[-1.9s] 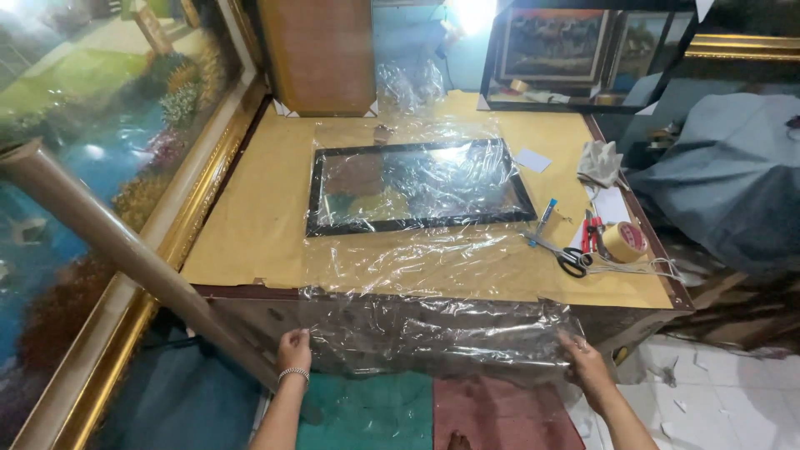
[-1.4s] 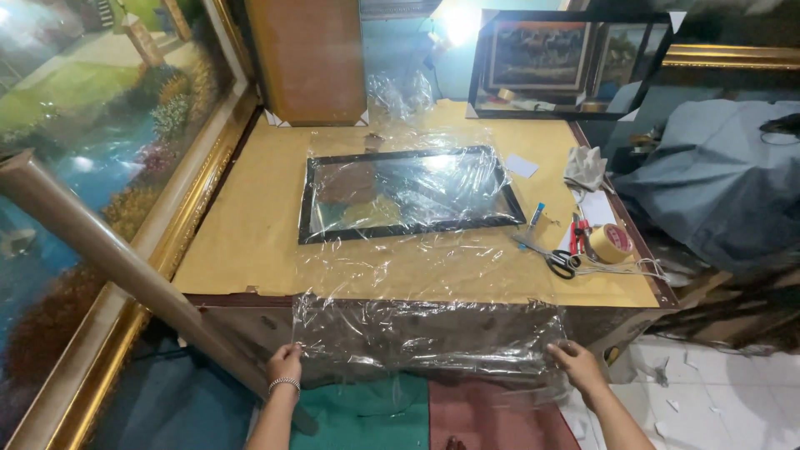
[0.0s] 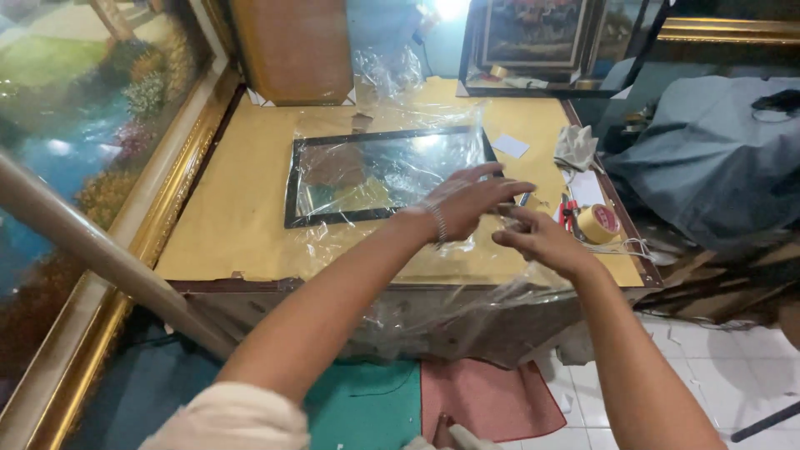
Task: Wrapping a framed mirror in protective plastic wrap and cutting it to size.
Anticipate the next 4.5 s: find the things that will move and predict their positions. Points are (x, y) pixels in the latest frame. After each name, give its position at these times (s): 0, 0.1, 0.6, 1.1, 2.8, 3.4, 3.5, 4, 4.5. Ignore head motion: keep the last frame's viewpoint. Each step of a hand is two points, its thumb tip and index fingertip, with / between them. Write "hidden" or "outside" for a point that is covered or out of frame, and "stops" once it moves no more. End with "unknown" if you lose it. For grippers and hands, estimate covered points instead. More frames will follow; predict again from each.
clear plastic wrap sheet: (419, 244) (425, 254) (495, 185) (500, 72) (424, 36) (405, 153) (405, 154) (380, 144) (380, 150)
left hand: (472, 221)/(519, 182) (496, 213)/(551, 179) (447, 81)/(421, 59) (285, 6)/outside outside (265, 78)/(267, 82) (274, 86)/(274, 89) (336, 149)/(320, 136) (337, 179)/(317, 172)
right hand: (497, 239)/(497, 218) (505, 233)/(505, 221) (759, 42)/(775, 35) outside outside (518, 49)/(515, 54) (507, 58)/(508, 59) (452, 120)/(464, 115) (475, 130)/(485, 128)

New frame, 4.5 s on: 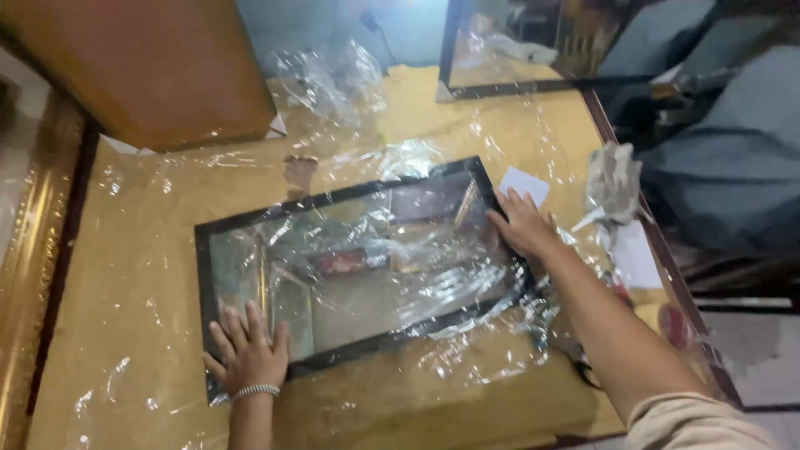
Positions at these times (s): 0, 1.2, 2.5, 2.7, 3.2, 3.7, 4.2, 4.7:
clear plastic wrap sheet: (344, 262) (433, 325) (437, 313) (439, 317) (447, 331) (439, 328) (485, 339) (469, 319)
black-handled scissors: hidden (551, 351) (556, 354) (542, 351) (597, 367) (644, 345) (726, 281) (700, 291)
left hand: (283, 327)/(248, 308) (548, 382)/(526, 361) (534, 381)/(531, 367) (544, 381)/(534, 363) (552, 379)/(539, 361) (552, 372)/(542, 358) (680, 332)/(674, 323) (655, 296)/(662, 301)
right hand: (491, 213)/(500, 193) (620, 402)/(628, 382) (654, 405)/(648, 391) (615, 400)/(619, 382) (714, 433)/(702, 425) outside/(780, 448) outside outside/(793, 310)

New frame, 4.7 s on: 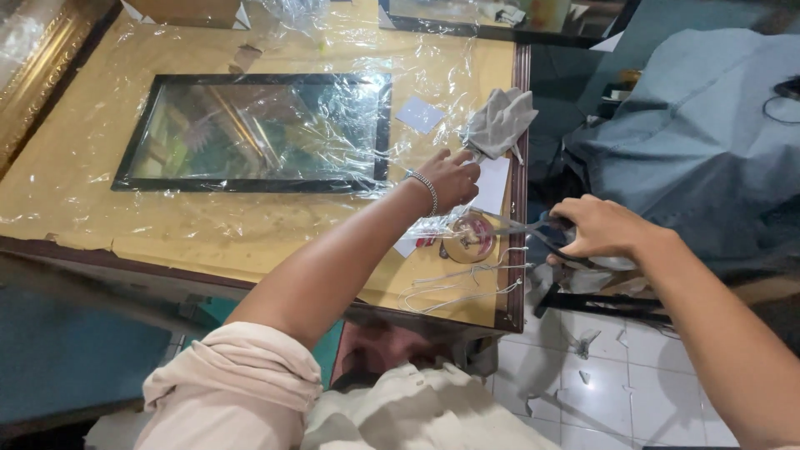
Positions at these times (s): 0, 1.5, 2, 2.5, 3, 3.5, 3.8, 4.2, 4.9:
clear plastic wrap sheet: (260, 140) (258, 143) (253, 142) (251, 144) (234, 145) (234, 153) (236, 157) (236, 160) (241, 167)
black-handled scissors: (538, 230) (490, 234) (472, 236) (451, 238) (450, 235) (450, 228) (451, 232) (450, 232) (446, 239)
left hand: (459, 198)/(460, 201) (464, 187)/(465, 190) (465, 183)/(465, 188) (466, 185)/(465, 189) (393, 203)/(389, 197) (436, 236)/(428, 233) (436, 236)/(433, 238) (447, 242)/(435, 241) (436, 247)/(446, 254)
right hand: (541, 266)/(554, 224) (511, 251)/(514, 241) (490, 248)/(499, 237) (464, 250)/(474, 242) (453, 252)/(469, 246) (466, 244)/(485, 234) (456, 253)/(480, 233) (460, 251)/(472, 231) (458, 251)/(469, 239)

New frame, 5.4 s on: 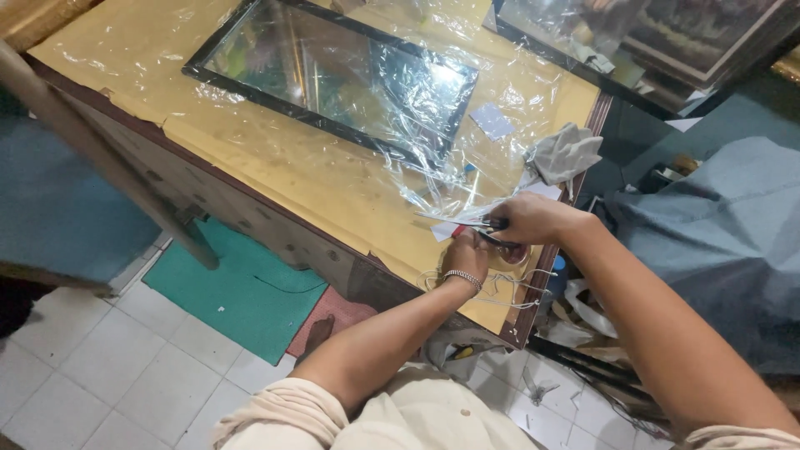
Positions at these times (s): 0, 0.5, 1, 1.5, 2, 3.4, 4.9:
clear plastic wrap sheet: (332, 90) (334, 88) (332, 89) (333, 88) (330, 91) (328, 92) (315, 86)
black-handled scissors: (478, 225) (449, 218) (417, 210) (385, 204) (379, 198) (285, 177) (191, 145)
left hand: (478, 243)/(482, 249) (486, 239)/(479, 256) (478, 230)/(477, 250) (471, 232)/(473, 243) (431, 211)/(422, 226) (427, 220)/(420, 235) (335, 201)/(344, 209)
right hand: (488, 239)/(496, 235) (459, 233)/(471, 228) (422, 227)/(440, 224) (389, 219)/(410, 218) (384, 214)/(403, 213) (284, 191)/(316, 190) (192, 154)/(220, 152)

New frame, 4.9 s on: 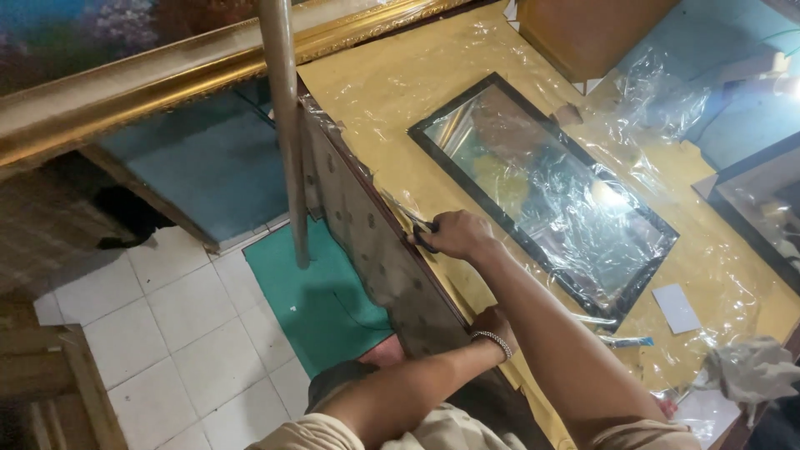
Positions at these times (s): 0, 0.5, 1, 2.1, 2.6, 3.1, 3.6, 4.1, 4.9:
clear plastic wrap sheet: (538, 206) (542, 201) (555, 199) (527, 177) (515, 163) (524, 168) (524, 168) (527, 172) (559, 187)
black-handled scissors: (418, 224) (398, 206) (396, 199) (323, 137) (311, 128) (300, 114) (287, 113) (346, 116) (737, 396)
left hand: (510, 320)/(509, 328) (514, 314)/(503, 324) (432, 232)/(434, 238) (436, 243)/(441, 250) (422, 223)/(426, 232) (392, 230)/(392, 242) (428, 229)/(419, 244) (437, 220)/(417, 249) (597, 332)/(579, 332)
right hand: (421, 238)/(433, 236) (401, 222)/(416, 220) (403, 210)/(416, 210) (324, 148)/(348, 154) (309, 138)/(337, 143) (286, 117)/(325, 130) (279, 120)/(316, 132) (349, 137)/(364, 141) (714, 399)/(722, 417)

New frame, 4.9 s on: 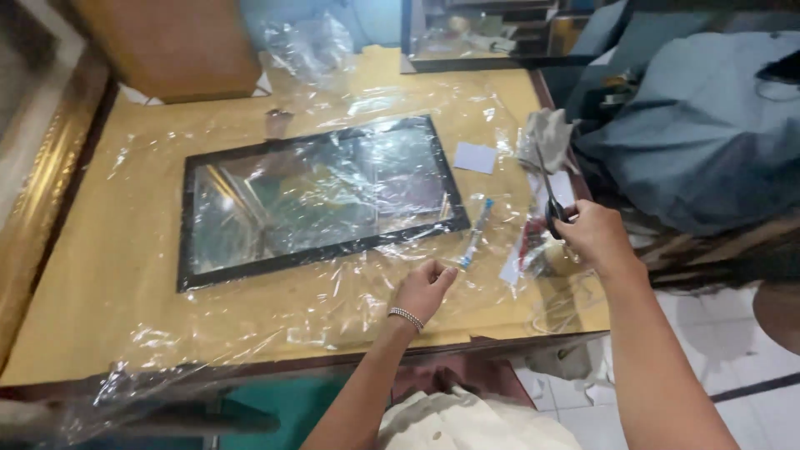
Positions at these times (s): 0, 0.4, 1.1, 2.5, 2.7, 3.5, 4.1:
clear plastic wrap sheet: (319, 219) (360, 208) (375, 198) (207, 172) (160, 181) (95, 202) (134, 202)
black-handled scissors: (551, 204) (582, 196) (563, 219) (563, 219) (563, 219) hidden hidden
left hand: (456, 273)/(450, 282) (543, 254)/(534, 257) (573, 214)/(555, 209) outside outside (26, 185)/outside outside
right hand: (546, 220)/(561, 219) (583, 205)/(588, 197) (557, 192)/(552, 203) (326, 212)/(325, 209) (367, 189)/(375, 208) (9, 131)/(34, 129) (192, 190)/(198, 185)

